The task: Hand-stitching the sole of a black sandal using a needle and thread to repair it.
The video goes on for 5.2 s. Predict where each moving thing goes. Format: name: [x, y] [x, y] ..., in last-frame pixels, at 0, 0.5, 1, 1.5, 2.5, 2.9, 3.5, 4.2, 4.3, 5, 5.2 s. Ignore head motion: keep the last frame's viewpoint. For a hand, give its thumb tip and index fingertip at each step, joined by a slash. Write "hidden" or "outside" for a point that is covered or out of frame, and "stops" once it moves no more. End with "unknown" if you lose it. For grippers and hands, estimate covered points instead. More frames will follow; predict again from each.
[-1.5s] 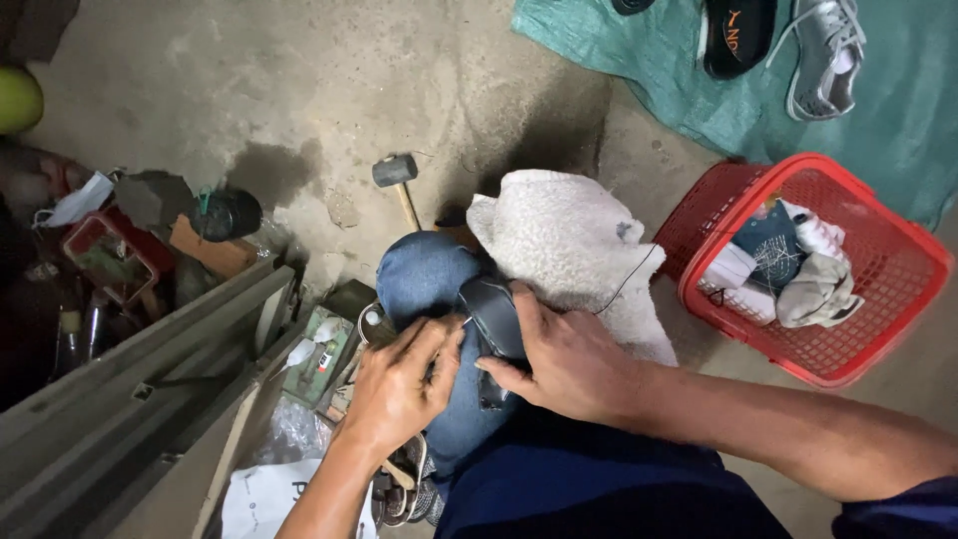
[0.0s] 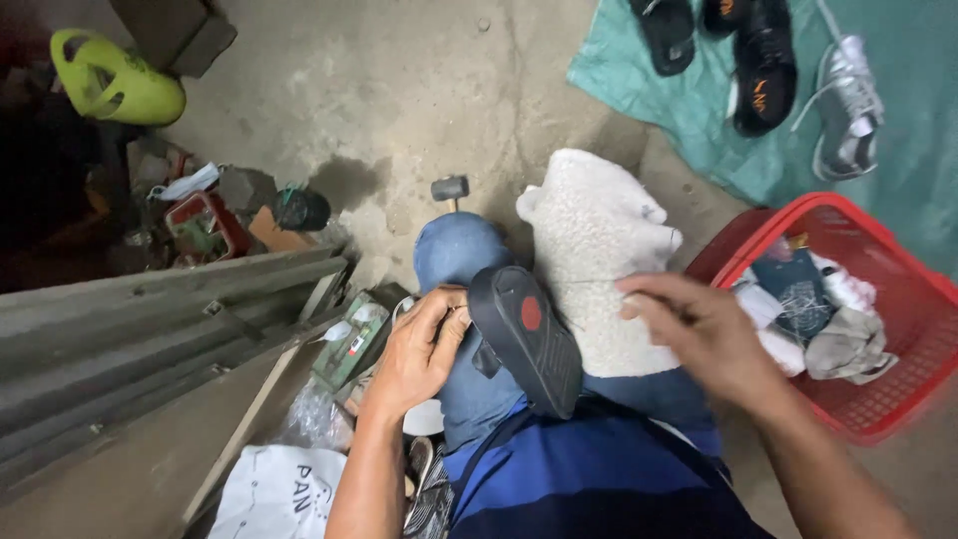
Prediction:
black sandal: [524, 338] [537, 319] [528, 312] [535, 309] [534, 287] [538, 294] [532, 288] [527, 285] [531, 293] stops
stitching awl needle with wooden handle: [457, 308] [487, 265] [481, 258] [496, 252] [483, 267] [492, 263] [480, 259] [429, 288] [431, 288] [436, 309] [454, 299]
black thread: [584, 281] [565, 245] [564, 294] [549, 236] hidden hidden hidden [480, 269] [482, 272] [586, 238] [572, 242]
left hand: [462, 308]/[475, 309] [482, 267]/[485, 280] [479, 267]/[481, 276] [495, 260]/[494, 272] [510, 272]/[481, 280] [512, 270]/[493, 277] [507, 265]/[468, 281] [464, 299]/[428, 315] [475, 300]/[439, 308] [460, 311]/[450, 328] [492, 292]/[484, 292]
right hand: [633, 305]/[616, 280] [589, 262]/[568, 232] [593, 271]/[576, 271] [558, 243]/[550, 233] [576, 246]/[520, 232] [565, 261]/[523, 237] [559, 250]/[520, 233] [581, 267]/[557, 236] [589, 276]/[568, 258] [610, 234]/[623, 251] [613, 221]/[588, 226]

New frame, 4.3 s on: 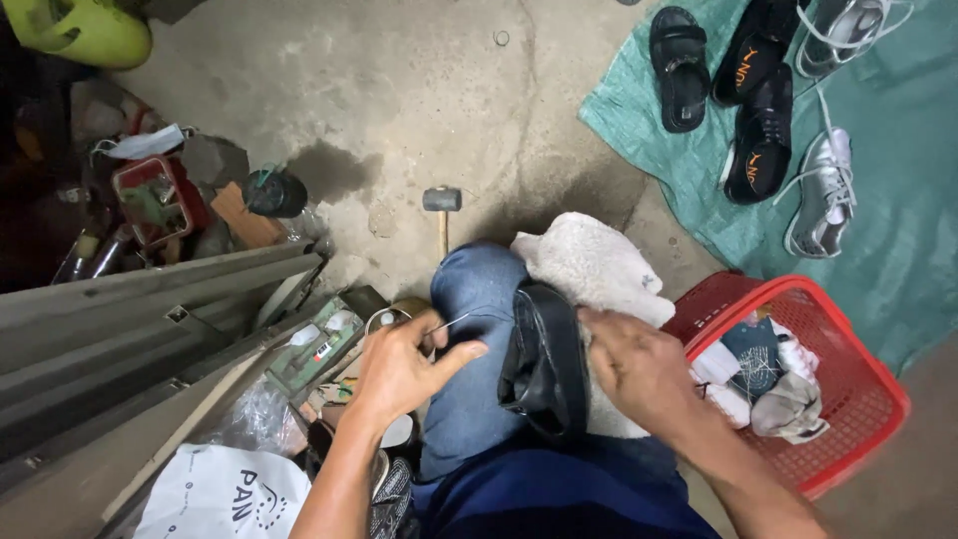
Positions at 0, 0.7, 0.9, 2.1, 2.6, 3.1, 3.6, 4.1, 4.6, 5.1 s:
black sandal: [543, 359] [543, 363] [543, 363] [582, 389] [563, 407] [574, 405] [579, 412] [586, 414] [592, 385] [601, 384]
stitching awl needle with wooden handle: [434, 332] [437, 356] [462, 354] [546, 436] [498, 409] [514, 417] [509, 388] [511, 385] [408, 468] [356, 521]
black thread: [482, 313] [595, 305] [585, 314] hidden [517, 407] [541, 415] [540, 387] [522, 406] [505, 424] [497, 422]
left hand: [480, 353]/[438, 354] [463, 363]/[448, 376] [504, 354]/[493, 350] [578, 446]/[564, 427] [527, 382]/[534, 369] [538, 394]/[537, 408] [531, 363]/[540, 360] [550, 373]/[545, 372] [452, 465]/[459, 454] [415, 515]/[420, 511]
right hand: [595, 342]/[577, 320] [634, 319]/[643, 336] [647, 315]/[621, 314] [611, 379]/[586, 310] [574, 338]/[524, 309] [582, 324]/[528, 318] [577, 325]/[531, 319] [581, 330]/[539, 318] [638, 283]/[589, 310] [646, 273]/[569, 297]

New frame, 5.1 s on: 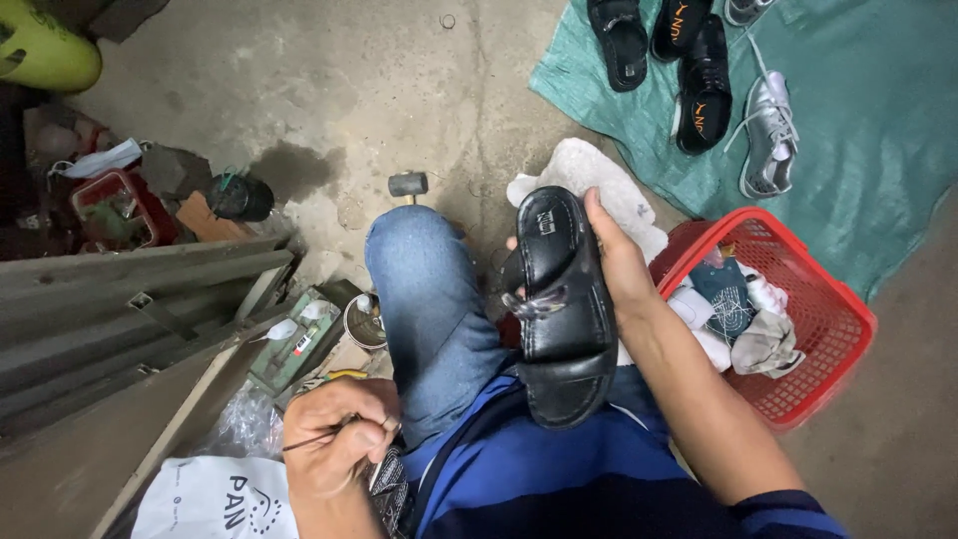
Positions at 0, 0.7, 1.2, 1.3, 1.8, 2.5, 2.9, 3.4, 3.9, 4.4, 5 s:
black sandal: [563, 305] [568, 326] [559, 313] [555, 312] [534, 323] [507, 314] [502, 318] [509, 316] stops
stitching awl needle with wooden handle: [322, 436] [255, 441] [320, 364] [339, 361] [458, 314] [420, 319] [421, 307] [423, 309] stops
black thread: [457, 332] [429, 318] [519, 311] [537, 310] [632, 303] [609, 294] stops
left hand: [382, 425]/[388, 424] [261, 453]/[297, 445] [352, 343]/[354, 346] [375, 335]/[372, 332] [493, 295]/[486, 289] [450, 296]/[450, 286] [465, 283]/[467, 287] [446, 305]/[455, 304] [473, 290]/[473, 289] [455, 305]/[461, 307] [471, 286]/[472, 288]
right hand: [589, 188]/[522, 224] [566, 201]/[492, 242] [565, 218]/[511, 222] [561, 224]/[511, 222] [527, 251]/[494, 232] [482, 279]/[478, 231] [475, 285]/[473, 233] [488, 288]/[482, 235] [488, 298]/[481, 240] [505, 289]/[500, 233] [496, 300]/[492, 240]

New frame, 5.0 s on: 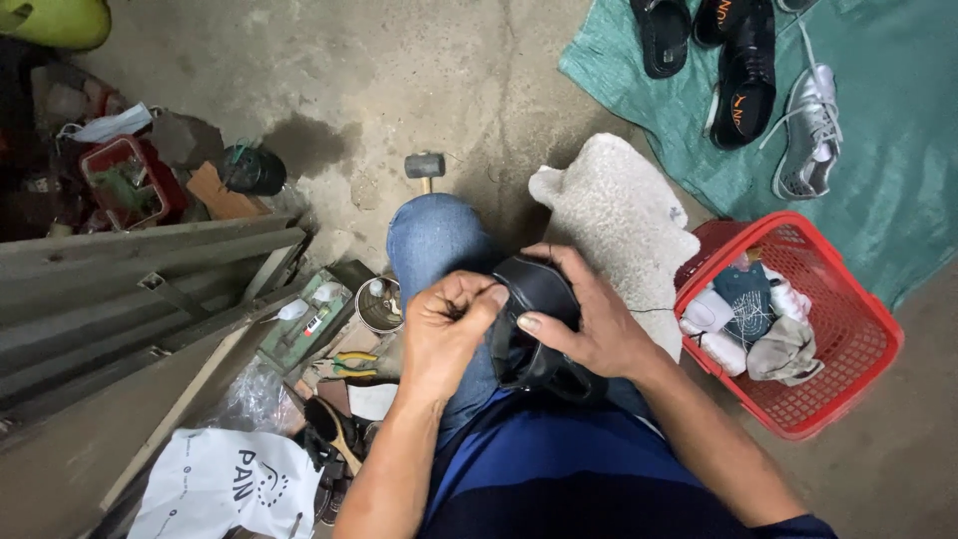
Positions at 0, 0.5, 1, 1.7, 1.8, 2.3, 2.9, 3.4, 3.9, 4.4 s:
black sandal: [543, 329] [547, 332] [551, 329] [557, 322] [561, 321] [530, 293] [541, 298] [550, 293] [534, 300] [532, 304]
stitching awl needle with wooden handle: [455, 311] [455, 312] [444, 317] [385, 343] [375, 346] [327, 367] [514, 334] [522, 328] [451, 340] hidden
black thread: [651, 310] [654, 311] [658, 312] [661, 310] [665, 309] [643, 314] [603, 239] [615, 232] [604, 227] [610, 204]
left hand: [499, 292]/[500, 294] [509, 300]/[507, 298] [486, 294]/[491, 298] [470, 377]/[476, 378] [445, 390]/[442, 398] [301, 353]/[331, 370] [545, 320]/[513, 332] [548, 311]/[510, 340] [476, 320]/[478, 299] [372, 376]/[385, 357]
right hand: [527, 312]/[526, 245] [532, 314]/[531, 245] [543, 309]/[541, 243] [552, 303]/[550, 240] [554, 297]/[552, 244] [518, 287]/[554, 225] [691, 170]/[671, 147] [820, 131]/[826, 107] [665, 232]/[677, 183] [523, 301]/[603, 182]

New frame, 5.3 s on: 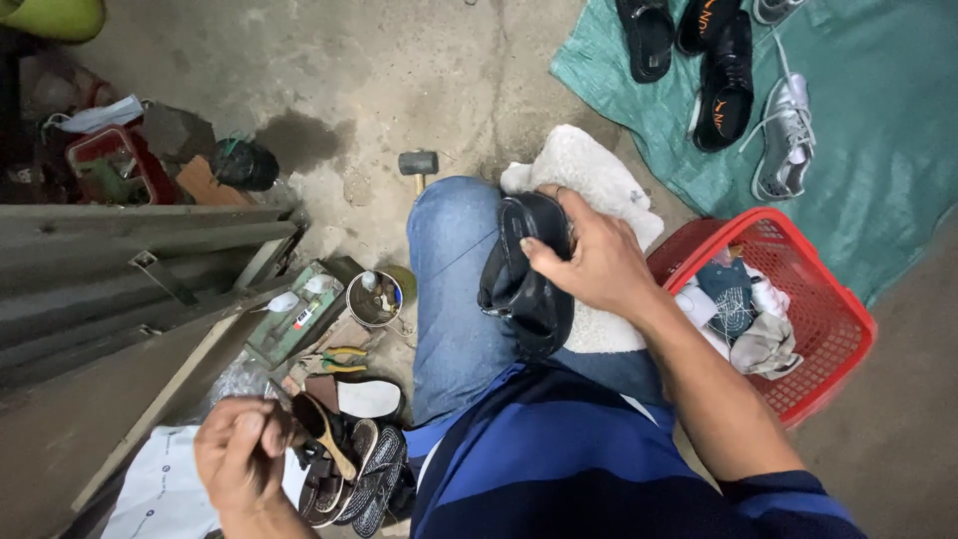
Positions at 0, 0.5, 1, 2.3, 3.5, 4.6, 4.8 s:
black sandal: [528, 273] [565, 258] [590, 284] [558, 300] [510, 279] [512, 255] [516, 276]
stitching awl needle with wooden handle: hidden hidden hidden [539, 264] [469, 257] [469, 248] [460, 251]
black thread: [404, 352] [429, 345] [450, 339] [447, 241] stops
right hand: [531, 246]/[538, 198] [607, 182]/[583, 167] [620, 194]/[581, 183] [580, 249]/[571, 253] [498, 279]/[533, 236] [494, 274]/[541, 217] [546, 262]/[543, 233]

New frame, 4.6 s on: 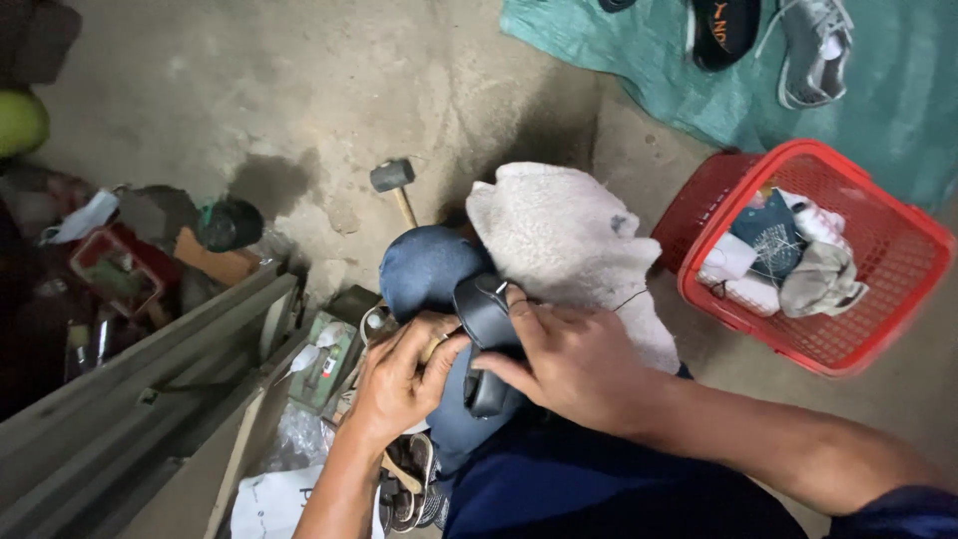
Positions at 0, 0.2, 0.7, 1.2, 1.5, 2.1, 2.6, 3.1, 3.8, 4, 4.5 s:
black sandal: [491, 337] [499, 366] [469, 413] [506, 443] [505, 399] [494, 356] [493, 350] [490, 351] [505, 352] stops
stitching awl needle with wooden handle: [442, 341] [433, 348] [382, 407] [423, 428] [449, 363] [439, 323] [446, 311] [443, 313] [444, 327] [429, 333] [385, 362]
black thread: [629, 298] [629, 298] [653, 341] [679, 387] [564, 335] [542, 312] [543, 307] [508, 281] [454, 303] [440, 308] [435, 313]
left hand: [457, 343]/[453, 329] [441, 357]/[443, 343] [390, 417]/[402, 400] [428, 422]/[440, 417] [439, 371]/[454, 374] [441, 329]/[445, 337] [446, 320]/[451, 324] [444, 319]/[447, 325] [469, 336]/[437, 338] [472, 338]/[410, 353] [421, 365]/[373, 391]
right hand: [476, 364]/[511, 292] [525, 356]/[515, 321] [817, 201]/[809, 197] [546, 414]/[516, 389] [596, 363]/[571, 336] [544, 325]/[517, 282] [588, 331]/[571, 332] [529, 300]/[497, 273] [533, 292]/[462, 298] [520, 328]/[468, 304] [514, 369]/[457, 309]

